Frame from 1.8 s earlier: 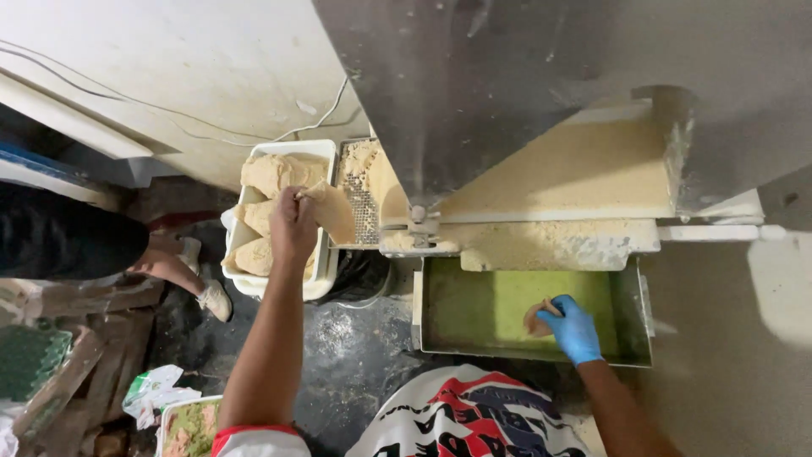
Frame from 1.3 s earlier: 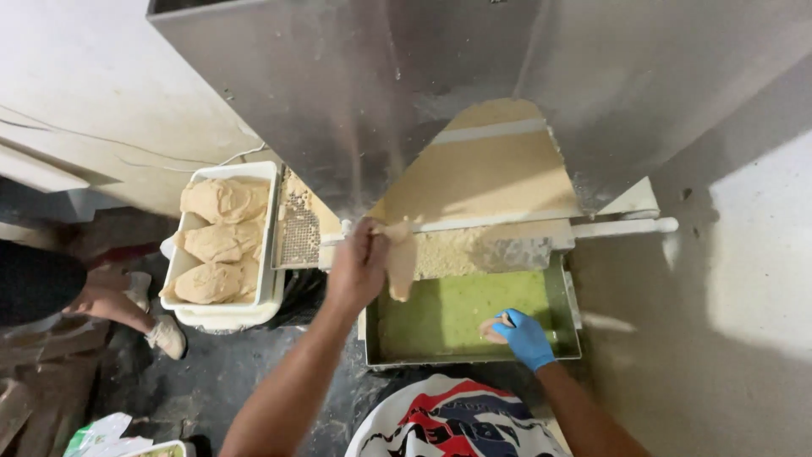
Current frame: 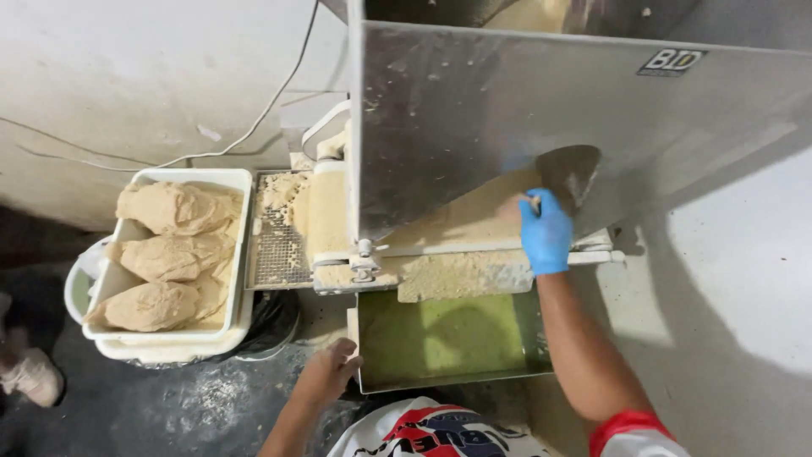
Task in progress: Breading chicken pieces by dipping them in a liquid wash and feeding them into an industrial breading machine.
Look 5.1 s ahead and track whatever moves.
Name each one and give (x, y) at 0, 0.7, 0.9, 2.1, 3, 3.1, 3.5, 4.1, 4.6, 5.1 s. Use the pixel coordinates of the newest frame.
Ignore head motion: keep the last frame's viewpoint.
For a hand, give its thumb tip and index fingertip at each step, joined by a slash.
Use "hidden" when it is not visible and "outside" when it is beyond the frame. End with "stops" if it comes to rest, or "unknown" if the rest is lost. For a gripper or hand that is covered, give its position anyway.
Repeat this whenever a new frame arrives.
breaded chicken cutlet: hidden hidden hidden (314, 189) (170, 237) (158, 241) (155, 254) stops
chicken fillet: (523, 207) hidden hidden hidden hidden hidden hidden (314, 226) (292, 176) (320, 277)
chicken fillet: hidden hidden hidden (435, 349) (460, 366) (464, 369) (477, 378) (448, 346) (463, 348) (459, 349)
left hand: (360, 359)/(353, 348) (304, 365)/(300, 354) (295, 304)/(291, 296) (308, 176)/(300, 169) (138, 224)/(135, 213) (114, 237)/(112, 223) (284, 219)/(276, 206) (314, 218)/(307, 211) (294, 173)/(283, 165) (326, 267)/(317, 267)
right hand: (524, 202)/(530, 196) (367, 334)/(368, 326) (384, 331)/(384, 326) (437, 344)/(441, 342) (467, 380)/(476, 374) (479, 381)/(482, 377) (451, 376)/(464, 366) (441, 337)/(446, 331) (466, 339)/(465, 336) (477, 343)/(478, 339)

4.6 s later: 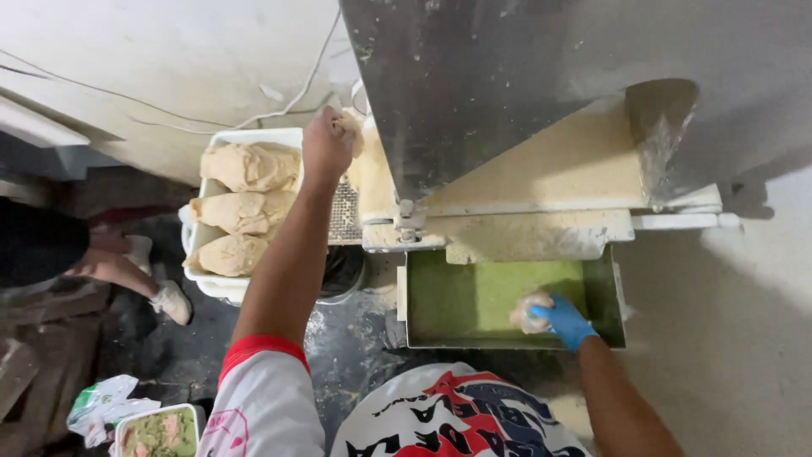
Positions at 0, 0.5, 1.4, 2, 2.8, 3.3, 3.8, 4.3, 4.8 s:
chicken fillet: (349, 133) (372, 240) (489, 164) hidden hidden hidden (397, 136) (250, 184) (235, 200)
chicken fillet: (532, 312) (527, 312) (527, 307) (542, 264) (541, 178) hidden hidden hidden hidden
chicken fillet: hidden hidden hidden hidden hidden hidden hidden (496, 295) (507, 308)
left hand: (350, 131)/(340, 122) (376, 231)/(369, 230) (539, 211)/(525, 185) (430, 327)/(421, 322) (369, 252)/(358, 250) (388, 181)/(378, 170) (387, 131)/(386, 119) (218, 171)/(226, 165) (365, 164)/(358, 150)
right hand: (533, 306)/(532, 302) (545, 311)/(547, 306) (557, 307)/(561, 308) (583, 241)/(575, 231) (492, 318)/(494, 294) (490, 318)/(511, 296) (474, 276)/(489, 260) (483, 297)/(492, 287) (510, 324)/(513, 312)

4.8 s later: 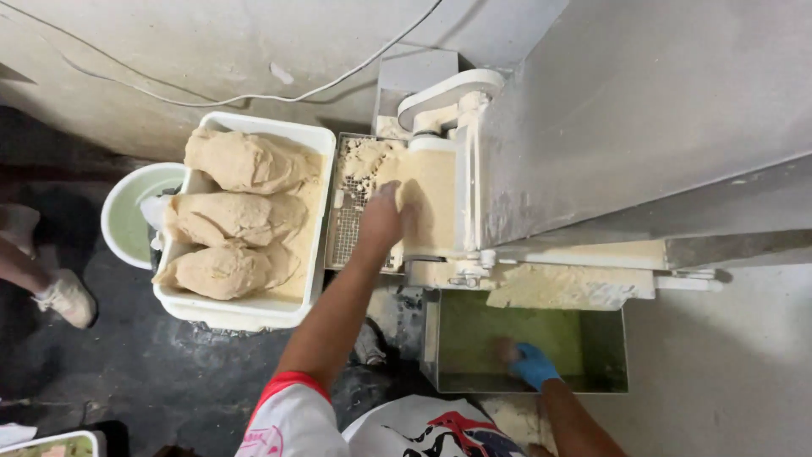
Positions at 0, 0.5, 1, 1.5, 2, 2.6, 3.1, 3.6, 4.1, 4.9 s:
chicken fillet: hidden (423, 204) (421, 175) (426, 152) (410, 226) (552, 273) (535, 230) (522, 198) (522, 198) hidden
chicken fillet: (505, 352) (506, 351) (511, 344) (514, 342) (529, 344) (499, 350) (524, 351) (546, 347) (590, 327) (678, 216)
left hand: (410, 204)/(399, 185) (429, 197)/(416, 207) (424, 168)/(418, 169) (435, 138)/(434, 128) (435, 214)/(413, 196) (612, 271)/(598, 256) (584, 166)/(561, 182) (577, 293)/(563, 272) (473, 358)/(461, 343) (457, 346)/(448, 331)
right hand: (510, 370)/(509, 356) (505, 358)/(518, 345) (516, 339)/(515, 331) (520, 343)/(515, 339) (531, 350)/(529, 327) (501, 362)/(498, 344) (523, 359)/(535, 361) (548, 347)/(541, 341) (592, 329)/(579, 320) (680, 222)/(675, 233)

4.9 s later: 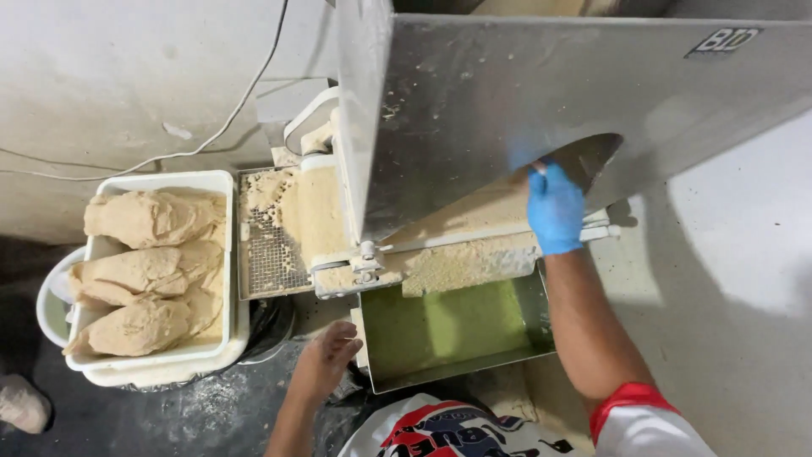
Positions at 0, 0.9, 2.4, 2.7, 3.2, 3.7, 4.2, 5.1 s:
chicken fillet: hidden hidden (205, 177) (134, 259) (118, 269) stops
chicken fillet: (530, 174) hidden hidden hidden hidden (311, 192) (293, 175) (303, 269)
chicken fillet: hidden hidden hidden hidden hidden (418, 315) (448, 327) (474, 335)
left hand: (359, 341)/(355, 331) (337, 219)/(317, 213) (160, 152)/(148, 137) (125, 251)/(108, 230) (220, 250)/(201, 240) (310, 187)/(300, 188) (272, 171)/(276, 172) (277, 263)/(273, 238)
right hand: (532, 179)/(534, 190) (465, 345)/(465, 330) (442, 353)/(442, 335) (418, 354)/(419, 333) (444, 354)/(449, 355) (442, 327)/(441, 319) (463, 327)/(460, 326) (465, 328)/(456, 319)

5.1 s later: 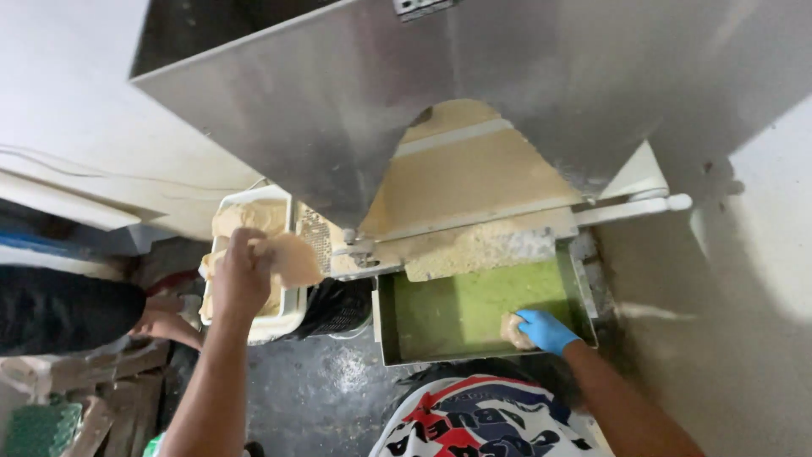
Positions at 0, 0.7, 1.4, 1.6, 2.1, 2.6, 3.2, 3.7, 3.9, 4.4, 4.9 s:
chicken fillet: (293, 259) (473, 167) (438, 187) hidden hidden hidden hidden hidden (322, 208) hidden hidden
chicken fillet: (515, 330) (519, 328) (524, 311) (495, 296) (437, 288) (410, 192) (397, 190) (397, 190) (397, 190) hidden hidden
left hand: (269, 254)/(265, 235) (429, 177)/(441, 165) (368, 325)/(371, 314) (362, 340)/(365, 329) (348, 328)/(352, 317) (342, 320)/(344, 308) (334, 237)/(324, 231) (329, 208)/(322, 205) (321, 201)/(314, 193) (334, 160)/(338, 160) (258, 156)/(260, 149)
right hand: (516, 322)/(511, 313) (516, 317)/(508, 312) (534, 296)/(538, 302) (527, 279)/(540, 291) (512, 262)/(523, 274) (496, 147)/(513, 146) (485, 299)/(492, 288) (451, 324)/(461, 299) (453, 315)/(455, 299) (463, 302)/(456, 295) (442, 309)/(434, 300)

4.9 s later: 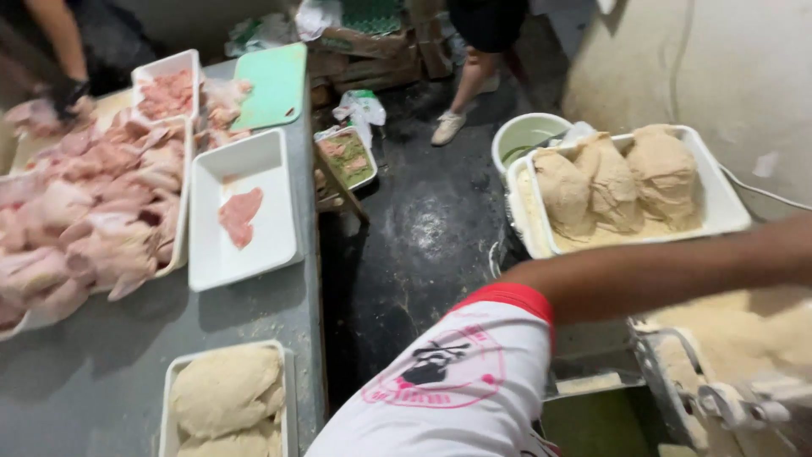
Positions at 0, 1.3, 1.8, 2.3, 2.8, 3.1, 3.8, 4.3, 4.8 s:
chicken fillet: hidden (726, 335) (725, 297) (797, 321) (781, 364) (663, 433) outside outside hidden
left hand: outside (736, 334)/(713, 318) (719, 295)/(718, 291) outside (786, 307)/(763, 319) (693, 402)/(691, 394) (762, 443)/outside (589, 389)/(599, 387) (581, 368)/(586, 362)
right hand: (576, 442)/(580, 424) outside outside outside outside outside outside outside outside

